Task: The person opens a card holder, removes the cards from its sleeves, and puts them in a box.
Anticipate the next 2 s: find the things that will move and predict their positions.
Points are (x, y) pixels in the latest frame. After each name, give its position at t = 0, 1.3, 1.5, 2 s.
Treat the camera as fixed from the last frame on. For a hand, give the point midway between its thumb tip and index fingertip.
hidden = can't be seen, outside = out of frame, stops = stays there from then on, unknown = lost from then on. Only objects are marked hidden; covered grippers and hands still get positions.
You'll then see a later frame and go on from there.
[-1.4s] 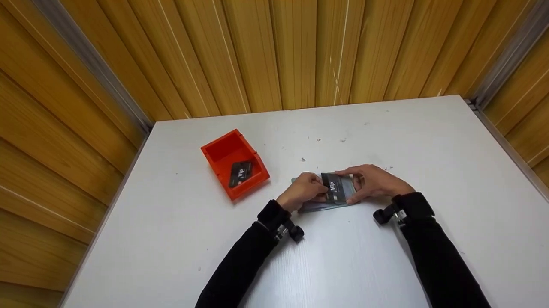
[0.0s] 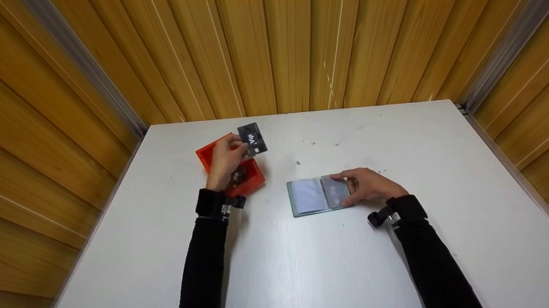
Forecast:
black VIP card: (252, 139) (243, 170) (245, 169) hidden
left hand: (251, 145) (236, 168) (239, 169) (244, 150)

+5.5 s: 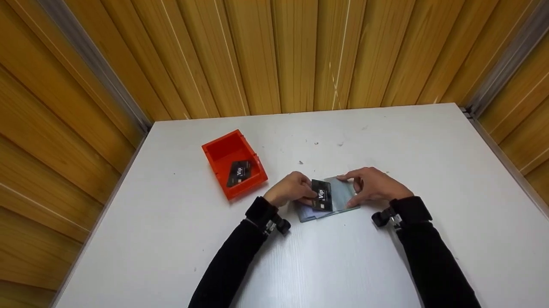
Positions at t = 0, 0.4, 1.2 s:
black VIP card: (322, 195) (316, 197) (297, 164)
left hand: (319, 198) (314, 198) (294, 167)

